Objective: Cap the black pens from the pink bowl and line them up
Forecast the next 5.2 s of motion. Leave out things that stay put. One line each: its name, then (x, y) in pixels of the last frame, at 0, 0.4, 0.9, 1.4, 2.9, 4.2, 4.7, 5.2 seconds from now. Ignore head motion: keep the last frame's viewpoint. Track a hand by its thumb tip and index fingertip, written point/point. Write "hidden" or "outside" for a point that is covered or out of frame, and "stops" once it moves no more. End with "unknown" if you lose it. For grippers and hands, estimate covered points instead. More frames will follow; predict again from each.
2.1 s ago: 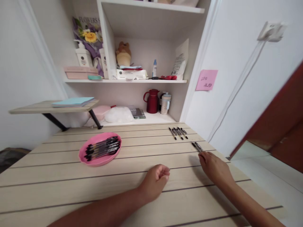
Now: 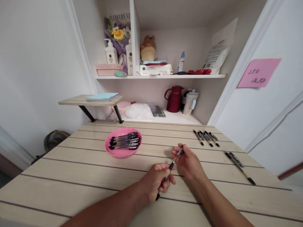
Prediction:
black gel pen: (167, 177) (168, 179) (170, 178) (169, 178) (170, 175) (171, 178) (174, 178) (174, 176)
clear pen cap with black clip: (179, 153) (179, 152) (233, 146) (221, 151) (224, 155) stops
small silver pen tip cone: hidden (174, 160) (176, 160) (176, 161) (175, 157) (190, 148) (232, 165) hidden
right hand: (183, 146)/(179, 147) (177, 146)/(176, 146) (230, 150)/(228, 145) (223, 155)/(221, 154) (177, 155)/(171, 159) (192, 150)/(190, 149) (235, 169)/(231, 168) (231, 163)/(232, 167)

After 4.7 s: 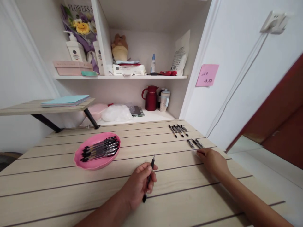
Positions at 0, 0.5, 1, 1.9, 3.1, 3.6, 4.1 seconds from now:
black gel pen: (149, 179) (149, 179) (149, 178) (150, 178) (197, 152) (196, 150) (197, 153)
left hand: (152, 167)/(156, 169) (152, 166)/(157, 169) (152, 166)/(156, 169) (152, 166)/(155, 167) (154, 171)/(158, 164) (155, 173)/(158, 166) (137, 166)/(140, 163)
right hand: (199, 154)/(197, 154) (196, 149)/(198, 153) (194, 147)/(197, 151) (195, 149)/(198, 154) (200, 157)/(202, 160) (196, 158)/(199, 160) (150, 167)/(151, 173)

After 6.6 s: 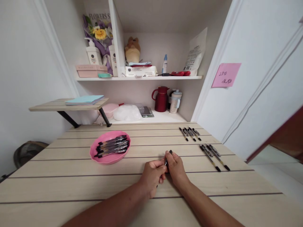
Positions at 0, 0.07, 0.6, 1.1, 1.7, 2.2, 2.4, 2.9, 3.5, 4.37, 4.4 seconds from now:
black gel pen: (162, 174) (162, 174) (163, 179) (163, 178) (163, 178) stops
clear pen cap with black clip: (169, 157) (169, 157) (177, 148) (194, 145) (197, 148) (198, 150) stops
small silver pen tip cone: hidden hidden (170, 160) (170, 159) (170, 159) (171, 159) (171, 160) (169, 162) (168, 162) (203, 151) (207, 151)
right hand: (166, 151)/(166, 160) (166, 152)/(166, 160) (177, 145)/(172, 146) (191, 148)/(192, 145) (199, 151)/(200, 153) (180, 153)/(180, 161) (169, 157)/(171, 163) (169, 158)/(168, 162) (169, 158)/(167, 163) (204, 149)/(204, 149) (206, 150)/(206, 150)

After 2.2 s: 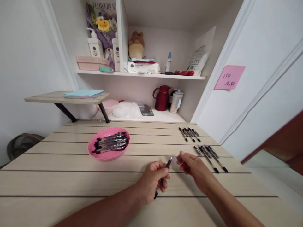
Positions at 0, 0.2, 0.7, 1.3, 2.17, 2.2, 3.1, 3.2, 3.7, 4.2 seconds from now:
small silver pen tip cone: (171, 158) (171, 159) (169, 161) (168, 161) (203, 151) (207, 152) hidden hidden hidden hidden
right hand: (181, 152)/(180, 160) (170, 156)/(171, 162) (169, 157)/(168, 161) (170, 157)/(168, 162) (204, 150)/(204, 149) (206, 151)/(206, 150) (205, 159)/(209, 165) stops

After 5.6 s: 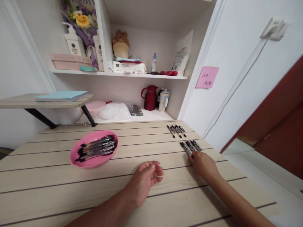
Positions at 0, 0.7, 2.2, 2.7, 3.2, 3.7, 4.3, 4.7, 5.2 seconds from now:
black gel pen: hidden hidden (121, 150) (148, 166) (149, 167) (148, 171) stops
clear pen cap with black clip: hidden hidden (133, 139) (152, 151) (152, 153) (163, 144) (161, 149) (168, 130) (164, 129)
left hand: (154, 165)/(158, 165) (155, 165)/(158, 164) (114, 161)/(111, 161) (154, 164)/(152, 166) (152, 161)/(155, 162) (151, 164)/(155, 159) stops
right hand: (191, 157)/(193, 161) (194, 159)/(197, 164) (165, 185)/(168, 193) (151, 143)/(149, 146) (153, 144)/(151, 148) (166, 138)/(161, 138) (158, 154)/(159, 152) (169, 134)/(170, 134) (166, 132)/(166, 131)

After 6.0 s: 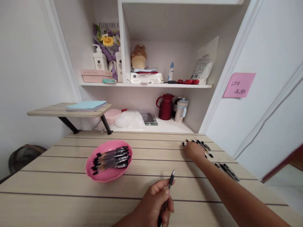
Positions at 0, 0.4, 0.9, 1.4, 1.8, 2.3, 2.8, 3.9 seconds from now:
black gel pen: (166, 199) (166, 196) (163, 203) stops
small silver pen tip cone: (174, 172) (172, 170) (167, 176) (167, 177) (167, 174) (167, 178) (167, 176) hidden
left hand: (169, 189)/(173, 182) (169, 187)/(172, 183) (169, 187)/(168, 186) (166, 184)/(167, 187) (167, 184)/(168, 188) (167, 185)/(168, 189) (166, 185)/(167, 189) (168, 187)/(171, 190)
right hand: (186, 148)/(187, 148) (179, 149)/(180, 154) (167, 171)/(169, 178) (167, 174)/(166, 180) (169, 173)/(165, 176) (169, 173)/(167, 179) (170, 173)/(166, 177) (189, 153)/(191, 154)

